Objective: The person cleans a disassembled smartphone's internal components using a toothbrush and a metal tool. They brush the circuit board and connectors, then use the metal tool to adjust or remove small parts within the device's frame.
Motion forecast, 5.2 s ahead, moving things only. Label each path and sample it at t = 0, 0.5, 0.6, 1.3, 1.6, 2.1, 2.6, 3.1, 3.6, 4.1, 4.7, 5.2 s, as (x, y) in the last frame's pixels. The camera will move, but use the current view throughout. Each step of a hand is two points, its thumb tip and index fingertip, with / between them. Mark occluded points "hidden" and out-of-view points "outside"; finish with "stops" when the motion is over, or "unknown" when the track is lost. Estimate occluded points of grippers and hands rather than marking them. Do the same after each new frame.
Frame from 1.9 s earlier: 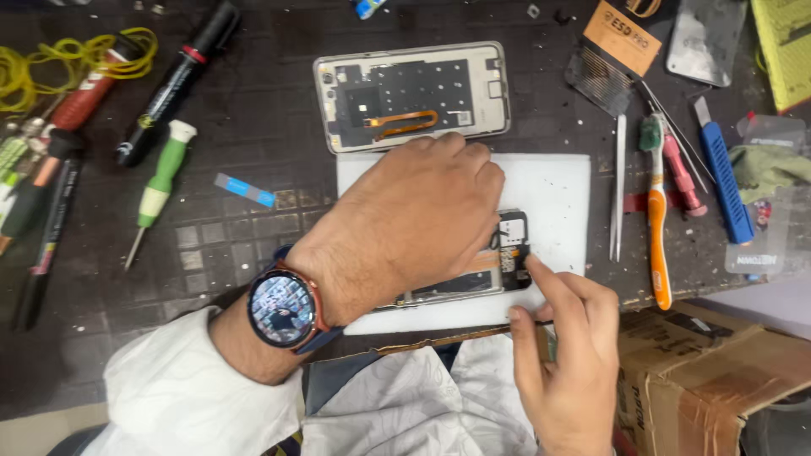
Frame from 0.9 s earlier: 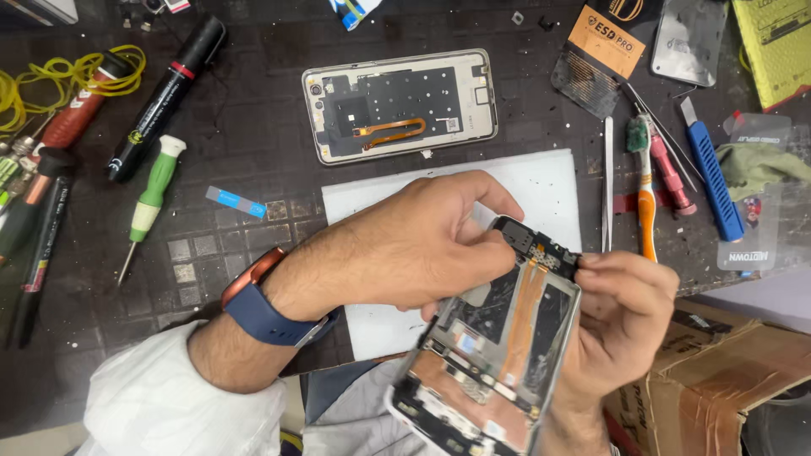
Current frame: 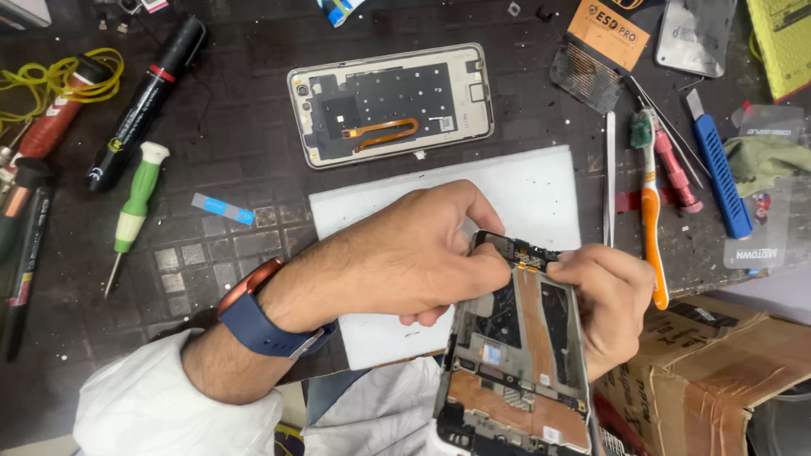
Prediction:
disassembled smartphone body: (517, 345) (494, 330) (491, 308) (479, 283) (481, 283) (481, 287) (483, 288) (510, 277) (507, 287) (494, 324) (487, 329) (480, 330)
white foam pad: (451, 256) (440, 269) (433, 268) stops
left hand: (490, 269)/(484, 241) (539, 257)/(539, 235) (541, 245)/(539, 240) (534, 248)/(523, 232) (532, 252)/(519, 236) (533, 255)/(522, 233) (538, 257)/(529, 232) (507, 230)/(479, 243) (522, 229)/(474, 252) (512, 214)/(454, 264) (495, 209)/(479, 275) (496, 212)/(471, 277)
right hand: (527, 272)/(563, 266) (574, 272)/(601, 235) (585, 265)/(603, 226) (551, 252)/(563, 206) (549, 251)/(558, 215) (546, 251)/(563, 213) (550, 250)/(566, 216) (574, 250)/(594, 223) (575, 261)/(596, 233) (595, 274)/(580, 233) (583, 271)/(594, 263) (579, 277)/(583, 268)

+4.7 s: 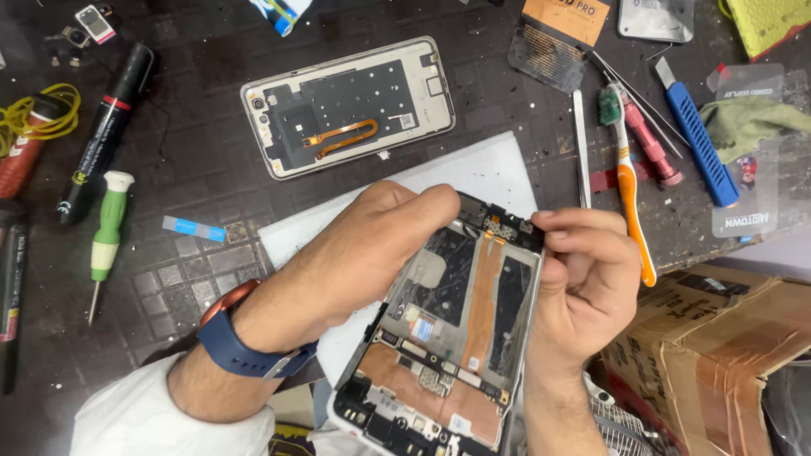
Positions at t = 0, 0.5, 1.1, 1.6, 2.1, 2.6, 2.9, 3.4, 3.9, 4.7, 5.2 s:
disassembled smartphone body: (454, 323) (447, 324) (443, 321) (445, 322) (447, 334) (532, 292) (558, 403) (535, 385) (527, 383) (473, 384) (472, 383)
left hand: (450, 202)/(440, 270) (451, 205)/(432, 272) (452, 203)/(441, 269) (458, 203)/(421, 267) (491, 224)/(511, 259) (483, 309)/(528, 287) (498, 441)/(548, 385) (492, 455)/(550, 427) outside/(545, 426) (487, 448)/(504, 424) (484, 443)/(479, 421)
right hand: (543, 256)/(559, 245) (541, 262)/(550, 252) (535, 263)/(540, 249) (538, 264)/(519, 248) (537, 288)/(526, 266) (588, 266)/(582, 253) (633, 370)/(635, 307) (616, 442)/(607, 397) (601, 443)/(603, 401) (546, 433)/(555, 398) (543, 427)/(551, 393)

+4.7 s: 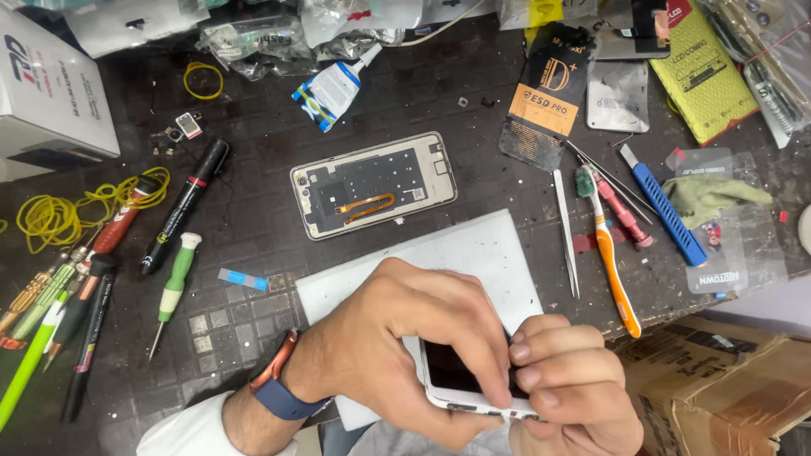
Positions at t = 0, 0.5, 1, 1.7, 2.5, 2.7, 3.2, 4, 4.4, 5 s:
disassembled smartphone body: (471, 380) (471, 381) (479, 378) (494, 368) (432, 369) (435, 371) (436, 375) (447, 379) (449, 373) (451, 300)
silver metal tweezers: (566, 233) (566, 233) (566, 233) (566, 233) (551, 224) (543, 279) (518, 444) (526, 437) (559, 447) (593, 319)
left hand: (482, 427)/(491, 399) (480, 425)/(474, 400) (487, 421)/(495, 389) (464, 394)/(476, 348) (439, 393)/(469, 359) (447, 414)/(475, 367) (449, 409)/(483, 363) (464, 404)/(499, 360) (466, 404)/(496, 359) (475, 290)/(490, 240)
right hand: (532, 421)/(541, 397) (531, 419)/(539, 396) (538, 412)/(544, 389) (606, 425)/(609, 369) (577, 274)/(589, 235) (616, 299)/(616, 283) outside/(560, 447) outside/(534, 431) (612, 454)/(576, 435) (535, 326)/(538, 312)

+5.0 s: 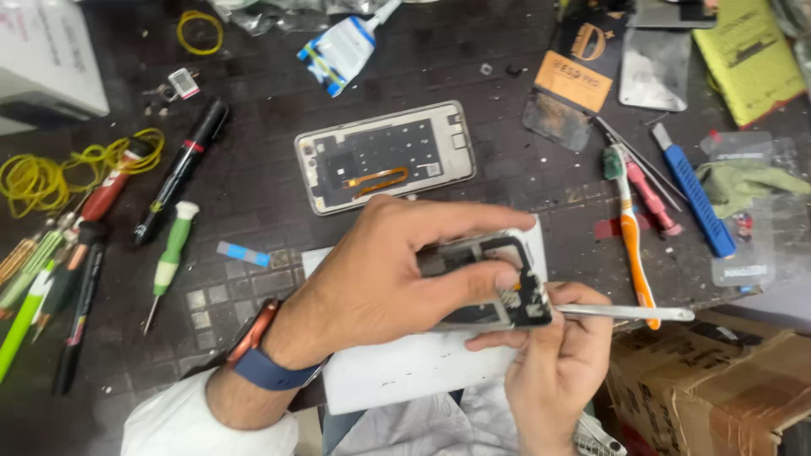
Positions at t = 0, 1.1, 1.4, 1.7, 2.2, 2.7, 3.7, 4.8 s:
disassembled smartphone body: (469, 285) (450, 268) (440, 292) (442, 305) stops
silver metal tweezers: (615, 310) (594, 307) (617, 331) (618, 367) (603, 361) (583, 349) (545, 332) (562, 341)
left hand: (505, 281)/(525, 225) (459, 221)/(492, 174) (448, 236)/(485, 189) (451, 259)/(491, 225) (470, 260)/(497, 220) (463, 261)/(488, 224) (462, 260)/(486, 220) (477, 269)/(483, 227)
right hand: (554, 315)/(558, 300) (551, 307)/(557, 290) (583, 325)/(588, 307) (576, 352)/(576, 336) (540, 339)/(560, 326) (529, 318)/(548, 312) (502, 297)/(527, 301) (513, 303)/(542, 312)

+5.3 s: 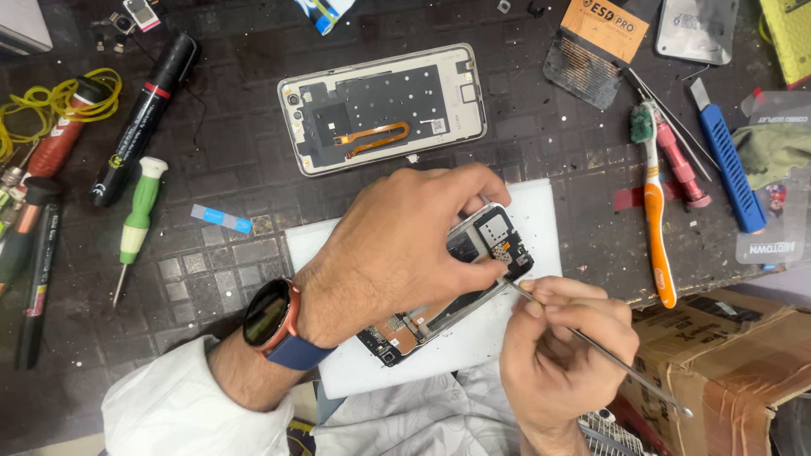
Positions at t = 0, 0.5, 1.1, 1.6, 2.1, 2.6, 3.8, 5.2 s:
disassembled smartphone body: (446, 294) (446, 295) (445, 296) (444, 306) (442, 307) (440, 313) (439, 295) (436, 293)
silver metal tweezers: (596, 346) (598, 347) (587, 353) (582, 357) (589, 346) (624, 336) (571, 339) (580, 337)
left hand: (496, 269)/(495, 208) (503, 275)/(508, 216) (499, 277)/(504, 215) (496, 284)/(501, 225) (504, 294)/(521, 223) (506, 292)/(521, 224) (499, 272)/(514, 208) (502, 272)/(512, 208)
right hand: (532, 296)/(569, 305) (537, 297)/(573, 307) (528, 295)/(560, 312) (523, 300)/(553, 318) (526, 300)/(561, 317) (568, 296)/(605, 308) (515, 288)/(543, 301) (528, 290)/(556, 305)

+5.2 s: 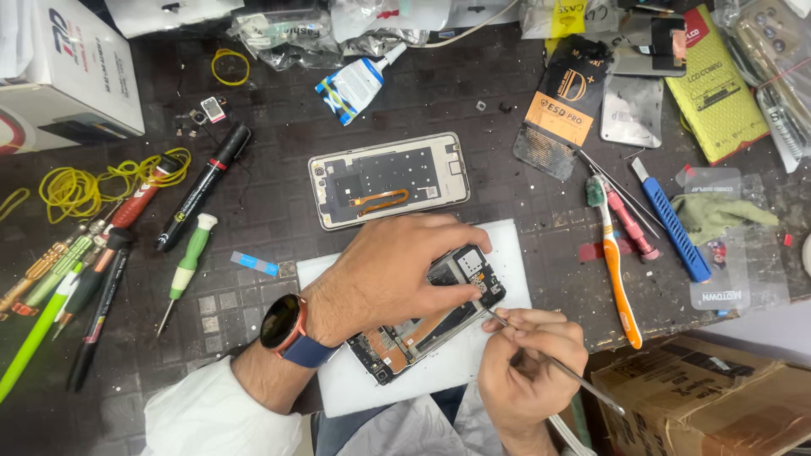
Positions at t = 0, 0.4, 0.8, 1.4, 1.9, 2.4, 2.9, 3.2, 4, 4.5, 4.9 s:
disassembled smartphone body: (426, 317) (428, 323) (421, 325) (424, 336) (435, 328) (432, 321) stops
silver metal tweezers: (551, 358) (548, 367) (530, 342) outside (721, 380) (549, 356) (547, 361) (617, 383) hidden hidden hidden
orange and white toothbrush: (612, 257) (612, 257) (612, 257) (612, 257) (612, 257) (612, 257) (612, 257) (612, 257) outside hidden hidden
left hand: (478, 297)/(484, 248) (475, 302)/(484, 255) (475, 304)/(482, 255) (481, 309)/(492, 262) (488, 308)/(496, 252) (478, 295)/(495, 249) (480, 299)/(490, 250) stops
right hand: (506, 321)/(528, 329) (503, 328)/(525, 338) (497, 316)/(517, 323) (809, 385)/(775, 325) (618, 335)/(669, 330) (502, 322)/(522, 326) (502, 319)/(522, 324) (587, 352)/(594, 347) outside/(806, 341) outside outside

